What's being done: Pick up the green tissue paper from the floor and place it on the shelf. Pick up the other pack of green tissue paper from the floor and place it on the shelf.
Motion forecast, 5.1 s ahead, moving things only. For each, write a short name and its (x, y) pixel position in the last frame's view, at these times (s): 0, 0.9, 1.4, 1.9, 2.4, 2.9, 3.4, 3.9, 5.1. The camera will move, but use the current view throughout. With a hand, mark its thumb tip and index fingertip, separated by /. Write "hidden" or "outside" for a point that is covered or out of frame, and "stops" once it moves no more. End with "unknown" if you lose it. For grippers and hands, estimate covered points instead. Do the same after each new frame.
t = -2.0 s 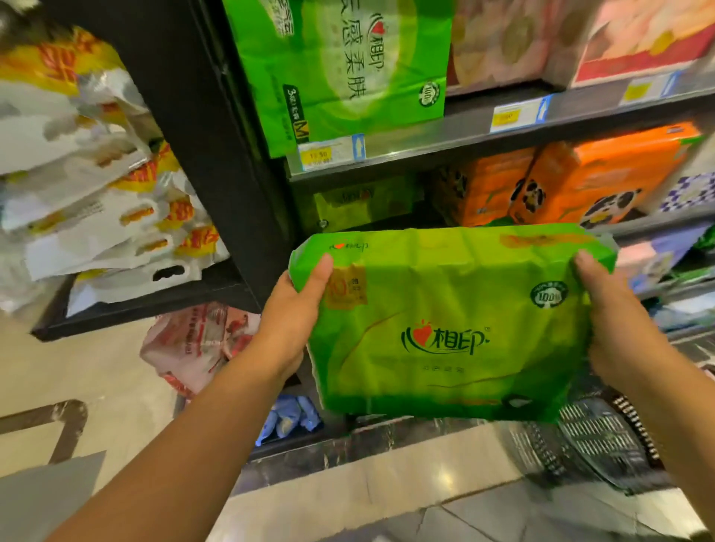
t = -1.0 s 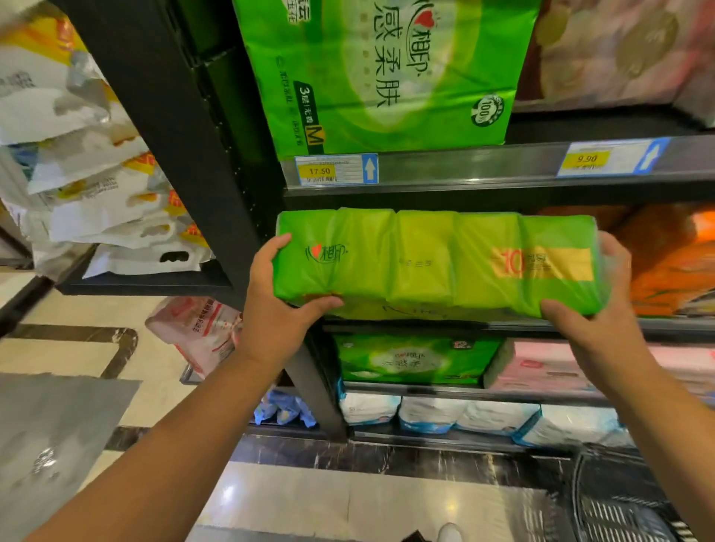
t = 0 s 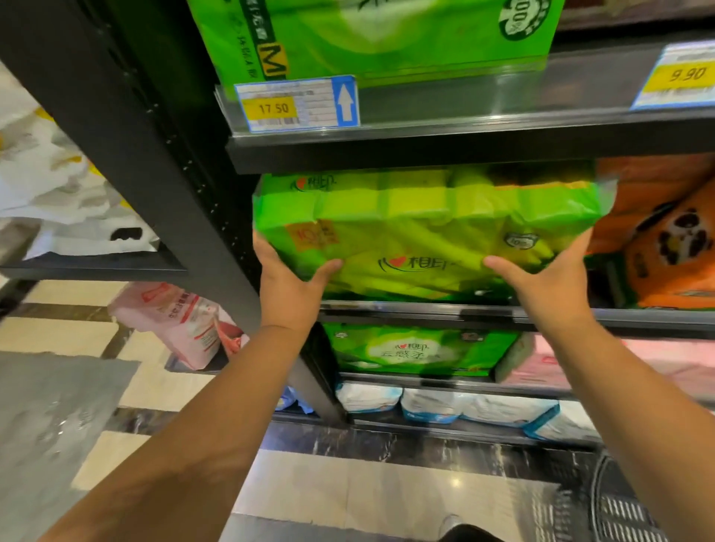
green tissue paper multipack: (430, 235) (407, 212) (406, 201) (397, 185) (401, 196) (401, 196) hidden hidden hidden
left hand: (337, 257)/(254, 221) (356, 265)/(300, 220) (361, 256)/(332, 200) (364, 246)/(337, 188) (373, 270)/(352, 230) (278, 429)/(247, 383) outside outside outside
right hand: (491, 253)/(574, 209) (453, 242)/(497, 244) (443, 218)/(501, 194) (443, 211)/(495, 182) (450, 259)/(473, 242) (333, 387)/(327, 330) outside outside outside

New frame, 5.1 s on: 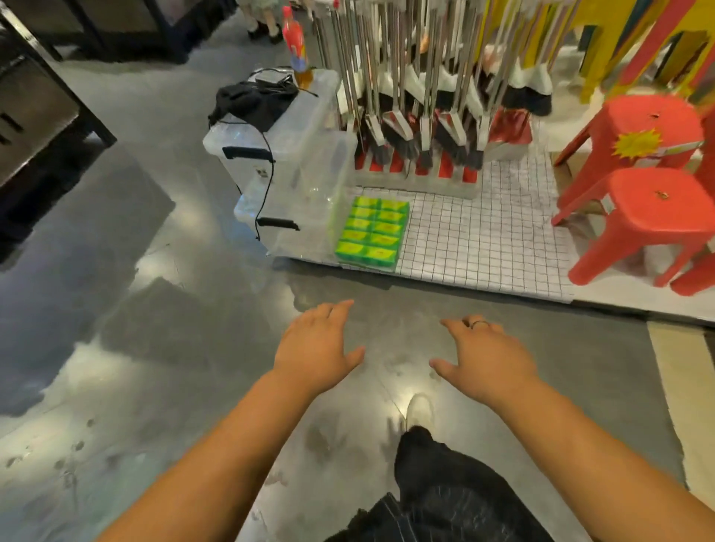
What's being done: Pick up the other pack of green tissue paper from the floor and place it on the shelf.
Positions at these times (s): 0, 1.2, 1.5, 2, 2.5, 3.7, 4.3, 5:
green tissue paper multipack: (374, 232) (374, 232) (374, 232) (394, 240) (395, 239) (460, 309) outside hidden
left hand: (367, 329)/(350, 281) (372, 220)/(357, 217) (372, 243)/(351, 245) (375, 236)/(358, 231) (375, 230)/(354, 229) (458, 241)/(481, 208) outside unknown
right hand: (427, 341)/(439, 302) (379, 199)/(382, 189) (377, 218)/(379, 198) (408, 228)/(422, 219) (408, 219)/(422, 213) (491, 330)/(555, 377) unknown

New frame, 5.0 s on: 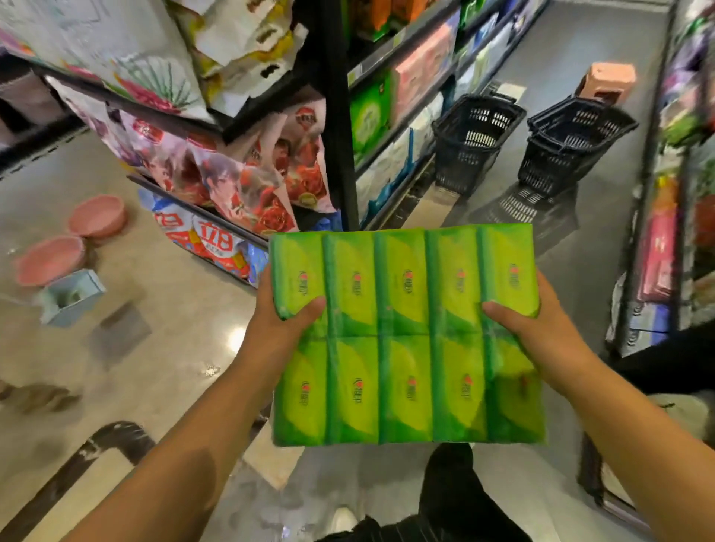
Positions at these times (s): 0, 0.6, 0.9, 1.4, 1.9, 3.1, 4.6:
green tissue paper multipack: (407, 335) (487, 109) (460, 59) (438, 8) outside outside (356, 3)
left hand: (328, 288)/(286, 247) (426, 101)/(377, 99) (409, 67)/(373, 62) (400, 17)/(358, 21) outside (364, 9)/outside (361, 55)/(328, 31)
right hand: (489, 292)/(509, 251) (522, 95)/(534, 72) (486, 52)/(494, 45) (452, 1)/outside outside outside (372, 28)/(371, 7)

